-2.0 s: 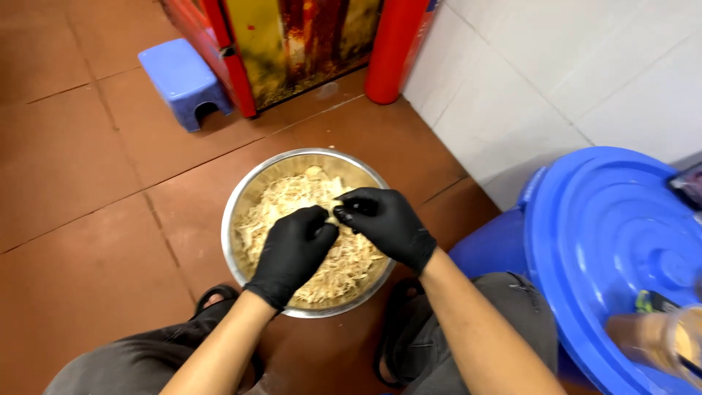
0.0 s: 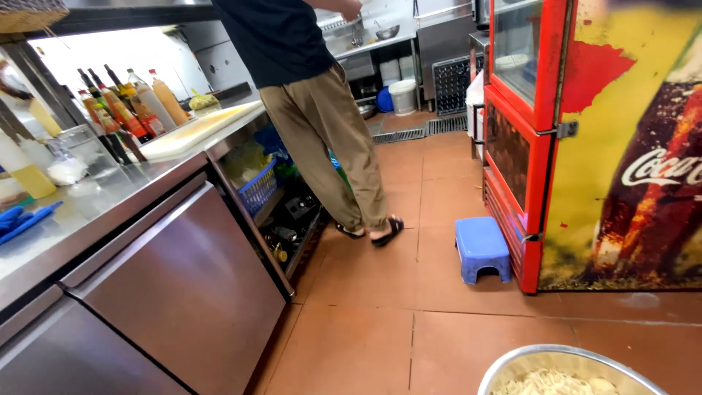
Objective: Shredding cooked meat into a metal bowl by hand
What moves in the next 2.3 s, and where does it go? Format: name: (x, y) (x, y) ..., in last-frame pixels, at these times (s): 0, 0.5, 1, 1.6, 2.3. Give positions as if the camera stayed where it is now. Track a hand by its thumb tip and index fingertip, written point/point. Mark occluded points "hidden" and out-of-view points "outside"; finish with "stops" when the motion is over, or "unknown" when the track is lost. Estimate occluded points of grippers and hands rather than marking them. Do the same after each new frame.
small strip of cooked chicken: hidden hidden (423, 237) outside outside

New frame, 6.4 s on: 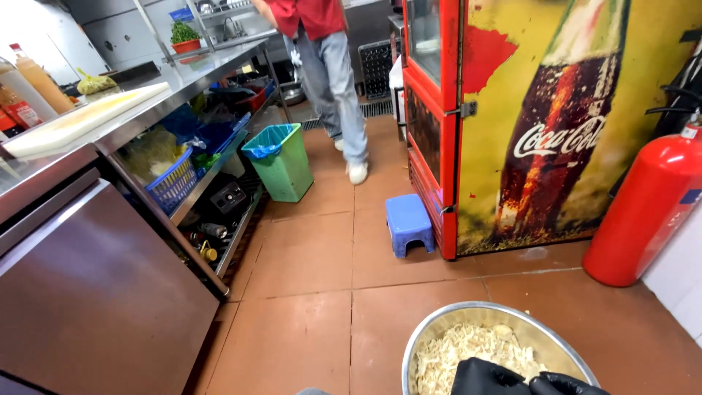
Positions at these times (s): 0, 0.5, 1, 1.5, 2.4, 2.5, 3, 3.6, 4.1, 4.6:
small strip of cooked chicken: hidden hidden (528, 372) (510, 359) (535, 367) (535, 367) (486, 345) (519, 365) (502, 359) (505, 355)

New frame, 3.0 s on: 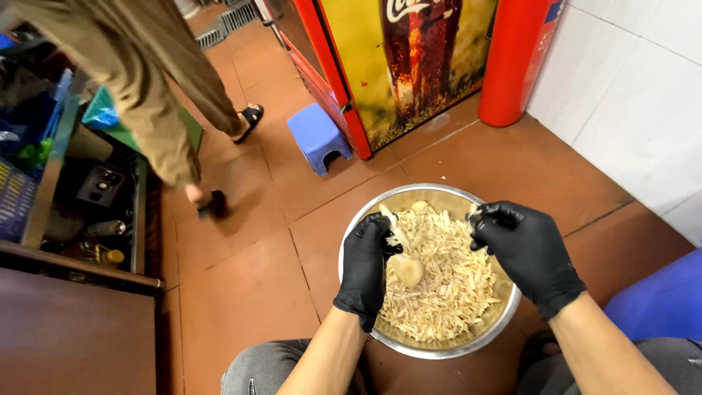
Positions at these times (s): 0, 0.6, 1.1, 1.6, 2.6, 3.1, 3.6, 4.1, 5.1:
small strip of cooked chicken: (393, 227) (423, 232) (409, 233) (407, 230) (421, 247) (427, 240) (440, 246) (434, 240) (429, 241)
left hand: (386, 222)/(387, 224) (427, 233)/(429, 235) (421, 235)/(419, 243) (423, 230)/(421, 232) (426, 235)/(429, 235) (425, 240)/(420, 223) (433, 242)/(432, 244) (434, 248)/(429, 243) (424, 250)/(422, 241)
right hand: (474, 226)/(472, 218) (441, 234)/(447, 240) (443, 244)/(445, 242) (441, 237)/(445, 232) (434, 237)/(436, 230) (439, 251)/(435, 241) (464, 227)/(460, 228) (445, 246)/(447, 234) (435, 244)/(434, 240)

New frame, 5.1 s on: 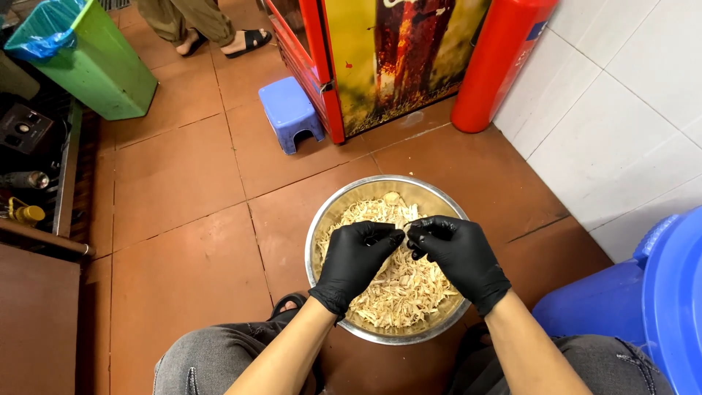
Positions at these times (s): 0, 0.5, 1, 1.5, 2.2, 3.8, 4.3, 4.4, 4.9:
small strip of cooked chicken: (404, 230) (385, 230) (407, 247) (407, 239) (400, 233) (424, 219) (407, 228) (406, 231) (395, 226)
left hand: (398, 238)/(397, 230) (390, 240)/(383, 241) (407, 262)/(405, 263) (410, 249)/(403, 244) (408, 237)/(406, 231) (414, 227)/(414, 219) (397, 217)/(400, 217) (400, 220)/(403, 221) (395, 218)/(398, 216)
right hand: (409, 234)/(408, 230) (447, 223)/(441, 217) (403, 252)/(415, 244) (413, 242)/(418, 233) (419, 236)/(425, 232) unknown

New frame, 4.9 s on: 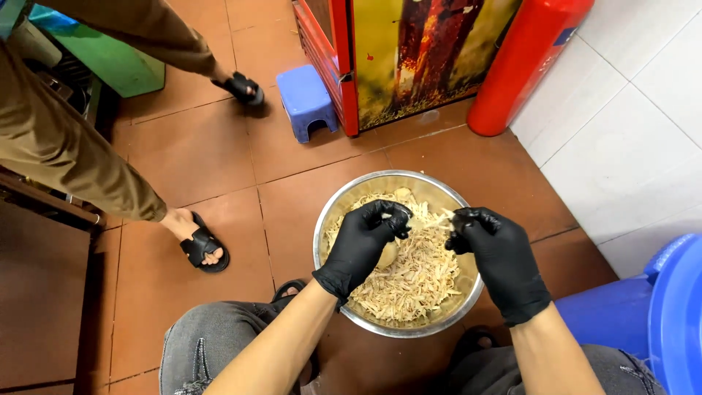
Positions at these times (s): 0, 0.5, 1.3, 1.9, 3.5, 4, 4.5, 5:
small strip of cooked chicken: (404, 223) (433, 231) (412, 233) (417, 226) hidden hidden hidden hidden
large chunk of cooked chicken: (387, 255) hidden hidden hidden hidden (379, 235) (398, 240) (418, 250)
left hand: (405, 215)/(408, 214) (433, 242)/(431, 227) (408, 230)/(413, 237) (416, 237)/(411, 225) unknown
right hand: (453, 221)/(450, 221) (446, 225)/(440, 225) (416, 242)/(422, 231) (424, 235)/(425, 234) (390, 186)/(393, 154) (456, 234)/(457, 220) (425, 251)/(432, 240) (419, 248)/(424, 242)

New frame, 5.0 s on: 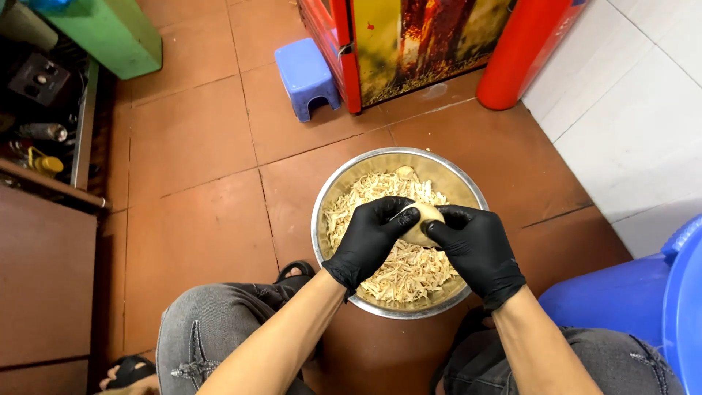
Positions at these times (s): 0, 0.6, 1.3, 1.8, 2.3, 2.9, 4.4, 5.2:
large chunk of cooked chicken: (421, 223) (421, 212) (397, 225) (416, 206) (409, 202) (427, 209) (429, 218) (422, 213)
left hand: (419, 210)/(419, 206) (409, 188)/(412, 197) (382, 179)/(398, 200) (393, 195)/(393, 200) (403, 213)/(399, 216) (420, 224)/(412, 226) (422, 219)/(420, 217) (419, 222)/(412, 216)
right hand: (421, 221)/(428, 215) (424, 213)/(431, 206) (408, 213)/(401, 222) (435, 198)/(433, 220) (431, 215)/(433, 200) (424, 227)/(438, 210) (443, 217)/(445, 211) (429, 227)/(432, 217)

